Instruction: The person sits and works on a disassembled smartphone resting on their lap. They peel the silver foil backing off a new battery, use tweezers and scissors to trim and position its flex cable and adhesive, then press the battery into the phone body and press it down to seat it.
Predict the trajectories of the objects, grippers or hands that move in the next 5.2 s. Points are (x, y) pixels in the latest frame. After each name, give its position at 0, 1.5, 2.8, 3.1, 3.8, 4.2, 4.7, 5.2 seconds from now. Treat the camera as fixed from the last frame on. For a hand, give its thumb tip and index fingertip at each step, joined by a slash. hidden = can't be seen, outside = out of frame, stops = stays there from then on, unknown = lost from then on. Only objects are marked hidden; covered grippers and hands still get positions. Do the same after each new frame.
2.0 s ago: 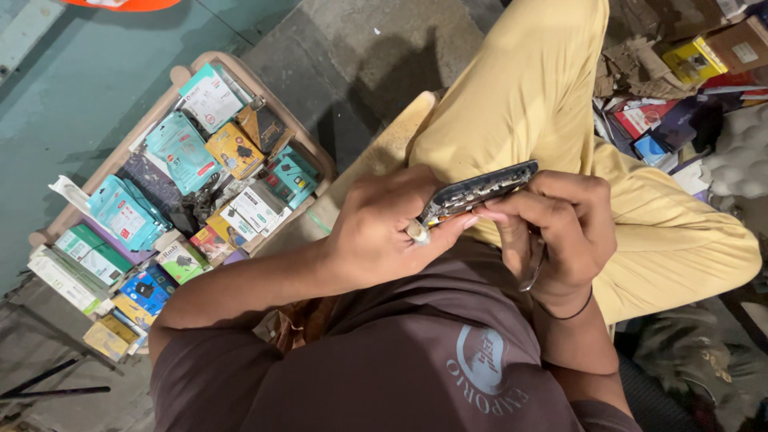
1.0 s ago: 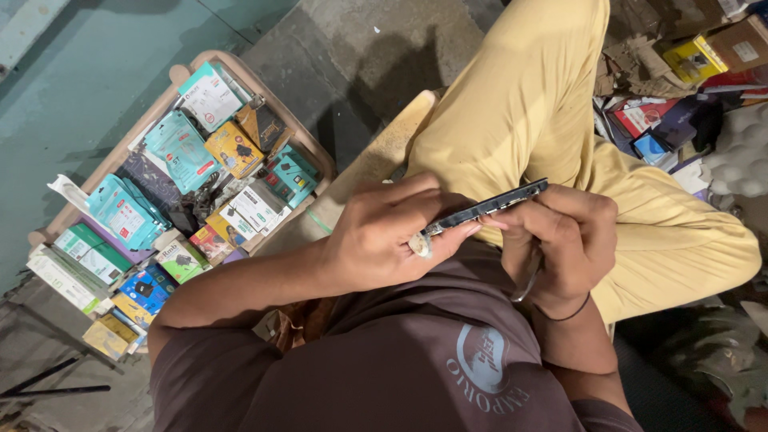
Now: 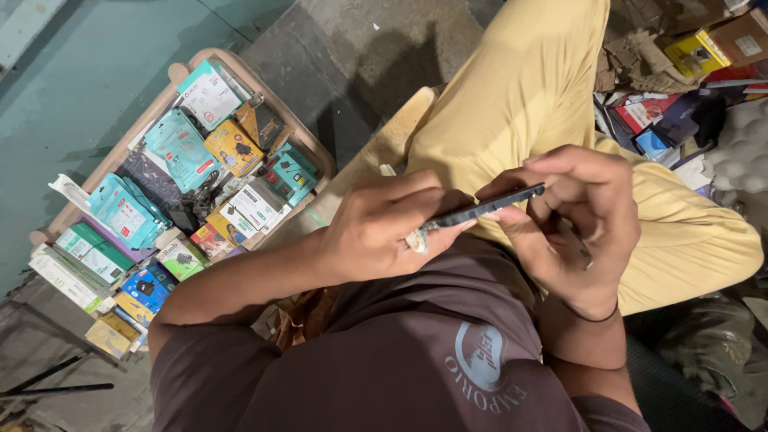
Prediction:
opened smartphone with exposed battery: (484, 208) (452, 188) (435, 171) (430, 159) stops
metal tweezers: (574, 240) (556, 187) (531, 175) (502, 181) (496, 188) (496, 181) (498, 172) (502, 167)
small whitish tube-shaped tool: (416, 240) (405, 192) (391, 165) (383, 151) (384, 144) (384, 141) (382, 136) (380, 135)
left hand: (458, 226)/(453, 207) (455, 188)/(454, 173) (440, 165)/(446, 148) (430, 152)/(437, 138) (438, 151)/(442, 137) (439, 146)/(441, 133) (435, 137)/(438, 130) (429, 137)/(435, 130)
right hand: (498, 206)/(548, 167) (472, 188)/(505, 140) (461, 179)/(488, 132) (439, 180)/(454, 175) (437, 186)/(458, 183) (435, 181)/(458, 180) (436, 173)/(451, 168) (439, 175)/(462, 172)

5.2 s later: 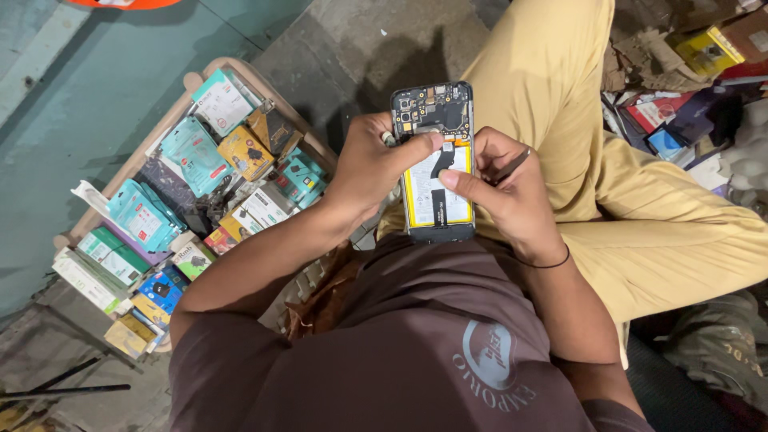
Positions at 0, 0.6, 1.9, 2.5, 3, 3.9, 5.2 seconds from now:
metal tweezers: (510, 168) (518, 179) (519, 155) (509, 159) (507, 159) (513, 150) (505, 154)
small whitish tube-shaped tool: (388, 138) (379, 121) stops
left hand: (436, 139)/(442, 133) (432, 152)/(425, 93) (429, 148)/(416, 136) (424, 147)/(412, 137) stops
right hand: (446, 177)/(469, 173) (457, 185)/(462, 174) (460, 175)/(456, 164) (452, 174)/(451, 165) stops

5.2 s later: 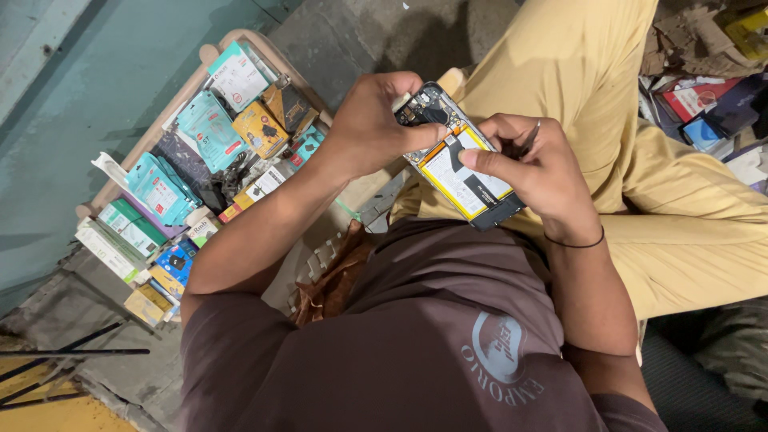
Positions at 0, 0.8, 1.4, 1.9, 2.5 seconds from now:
opened smartphone with exposed battery: (456, 156) (455, 155) (457, 155) (455, 157) (445, 109)
metal tweezers: (528, 140) (530, 137) (530, 137) (527, 136) (504, 139)
left hand: (441, 131)/(432, 119) (442, 130)/(430, 119) (442, 134)/(430, 119) (436, 134)/(427, 121) (445, 100)/(447, 78)
right hand: (468, 159)/(469, 155) (467, 157)/(468, 152) (467, 158)/(469, 154) (464, 159)/(467, 154) (455, 126)/(458, 119)

